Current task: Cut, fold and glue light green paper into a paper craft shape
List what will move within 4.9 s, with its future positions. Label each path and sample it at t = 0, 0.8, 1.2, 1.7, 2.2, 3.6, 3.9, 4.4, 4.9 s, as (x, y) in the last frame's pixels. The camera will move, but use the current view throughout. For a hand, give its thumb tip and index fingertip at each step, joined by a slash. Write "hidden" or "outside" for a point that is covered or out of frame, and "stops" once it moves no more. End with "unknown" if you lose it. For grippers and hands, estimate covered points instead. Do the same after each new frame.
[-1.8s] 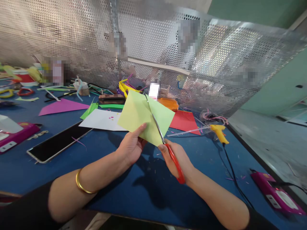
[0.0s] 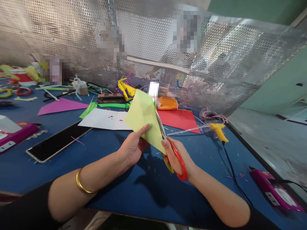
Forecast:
red and yellow handled scissors: (167, 145) (179, 149) (180, 150) (179, 149) (180, 148) (189, 138) (183, 137) (172, 131) (174, 141)
light green paper triangle: (144, 117) (148, 134) (148, 133) (148, 133) (149, 134) (178, 119) stops
light green paper triangle: hidden hidden (164, 155) (164, 155) (164, 155) (156, 142) (156, 137) (156, 147) (151, 144)
left hand: (150, 125)/(150, 124) (143, 123)/(138, 111) (141, 123)/(134, 119) (141, 123)/(134, 119) (141, 123)/(135, 119) (157, 136)/(149, 128) (156, 134)/(151, 132) (159, 142)/(157, 135) (156, 137)/(154, 136)
right hand: (161, 139)/(163, 151) (170, 151)/(175, 158) (173, 152)/(177, 160) (171, 151)/(178, 158) (173, 148)/(179, 156) (179, 136)/(183, 134) (173, 140)/(176, 136) (158, 137)/(163, 130) (163, 143)/(164, 135)

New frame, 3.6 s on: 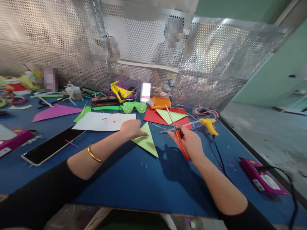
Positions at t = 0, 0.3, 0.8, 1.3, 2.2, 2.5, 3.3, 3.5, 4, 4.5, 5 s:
red and yellow handled scissors: (178, 134) (171, 133) (154, 126) (157, 133) (155, 137) (154, 137) (154, 138) (154, 138) (154, 138) (163, 132) (159, 138)
light green paper triangle: (147, 140) (146, 136) (146, 144) (142, 142) (133, 133) stops
left hand: (149, 135)/(140, 128) (147, 132)/(143, 131) (147, 139)/(147, 134) (145, 135)/(145, 134) (137, 127)/(137, 125) (138, 127)/(137, 125) (138, 127)/(138, 125) (139, 127)/(138, 125) (139, 127)/(138, 125) (136, 126)/(136, 125) (130, 123)/(134, 124)
right hand: (168, 133)/(174, 131) (162, 137)/(167, 133) (146, 135)/(153, 128) (152, 140)/(154, 133) (151, 146)/(157, 136) (150, 147)/(156, 136) (149, 146)/(157, 140) (148, 148)/(156, 140) (148, 148)/(157, 141) (159, 135)/(164, 132) (159, 133)/(157, 137)

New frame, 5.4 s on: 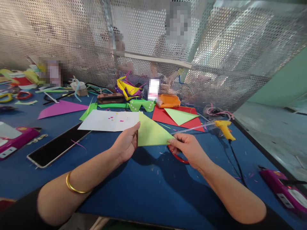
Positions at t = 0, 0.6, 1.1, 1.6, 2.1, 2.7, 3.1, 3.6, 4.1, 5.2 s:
light green paper triangle: (151, 133) (159, 132) (146, 128) (149, 141) (157, 130) (164, 125) (156, 131) (154, 130) (155, 136) (158, 133)
left hand: (142, 124)/(146, 123) (152, 134)/(150, 125) (138, 124)/(141, 124) (148, 126)/(148, 124) (143, 117)/(148, 125) (141, 118)/(137, 115) (156, 135)/(157, 134) (151, 132)/(151, 130) (157, 138)/(156, 133) (126, 116)/(128, 115)
right hand: (167, 139)/(173, 147) (165, 142)/(177, 150) (151, 162)/(156, 171) (175, 130)/(170, 135) (169, 137)/(168, 138) (164, 139)/(165, 143) (155, 146)/(154, 150) (153, 152)/(154, 157) (166, 150)/(156, 140) (169, 148)/(159, 138)

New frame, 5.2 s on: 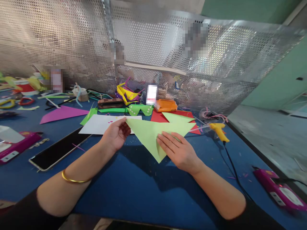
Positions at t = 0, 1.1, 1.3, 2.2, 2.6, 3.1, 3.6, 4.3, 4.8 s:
red and yellow handled scissors: (177, 139) (177, 139) (177, 139) (177, 139) (177, 139) (177, 139) (177, 139) (171, 145) (182, 146)
light green paper triangle: (156, 135) (154, 135) (154, 134) (153, 134) (150, 132) (155, 139) (154, 146) (147, 145) (151, 151)
left hand: (126, 120)/(128, 119) (148, 134)/(151, 132) (147, 134)/(150, 130) (147, 133)/(149, 131) (142, 132)/(144, 131) (145, 131)/(148, 133) (140, 153)/(150, 152) (137, 147)/(144, 149) (144, 155)/(149, 156)
right hand: (167, 149)/(157, 141) (185, 128)/(180, 122) (185, 129)/(179, 122) (188, 128)/(181, 123) (188, 127)/(186, 117) (161, 156)/(154, 151) (158, 164)/(152, 158) (177, 150)/(176, 146) (189, 151)/(190, 151)

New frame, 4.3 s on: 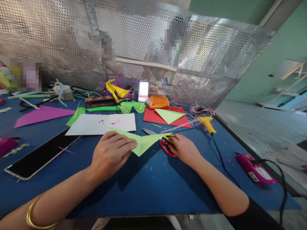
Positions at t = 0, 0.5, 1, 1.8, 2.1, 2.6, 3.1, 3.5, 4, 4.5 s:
red and yellow handled scissors: (165, 141) (175, 140) stops
light green paper triangle: (141, 142) (145, 148) stops
left hand: (131, 145)/(138, 146) (138, 152)/(144, 153) (142, 156)/(146, 157) (141, 158)/(138, 163) (141, 156)/(136, 162) (140, 155)/(134, 161) stops
right hand: (170, 145)/(169, 142) (182, 145)/(182, 145) (160, 157)/(157, 149) (156, 156)/(155, 160) (157, 156)/(158, 160) (156, 156)/(161, 161) stops

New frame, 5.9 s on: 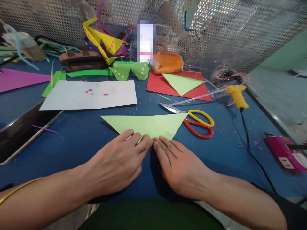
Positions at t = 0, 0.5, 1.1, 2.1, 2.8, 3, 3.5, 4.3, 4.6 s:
light green paper triangle: (146, 127) (147, 127) (146, 128) (143, 120) (153, 71) (132, 70) (153, 77) (153, 83) (152, 84)
left hand: (144, 157)/(153, 144) (135, 156)/(145, 143) (142, 164)/(150, 145) (140, 156)/(152, 158) (158, 80)/(154, 86) (146, 76)/(141, 83) (165, 88)/(157, 90) (161, 91)/(156, 94) (161, 92)/(157, 94)
right hand: (164, 160)/(154, 146) (164, 162)/(154, 145) (165, 162)/(156, 144) (169, 131)/(166, 131) (180, 100)/(177, 93) (182, 92)/(176, 101) (176, 98)/(176, 105) (174, 103)/(177, 110) (174, 103)/(177, 110)

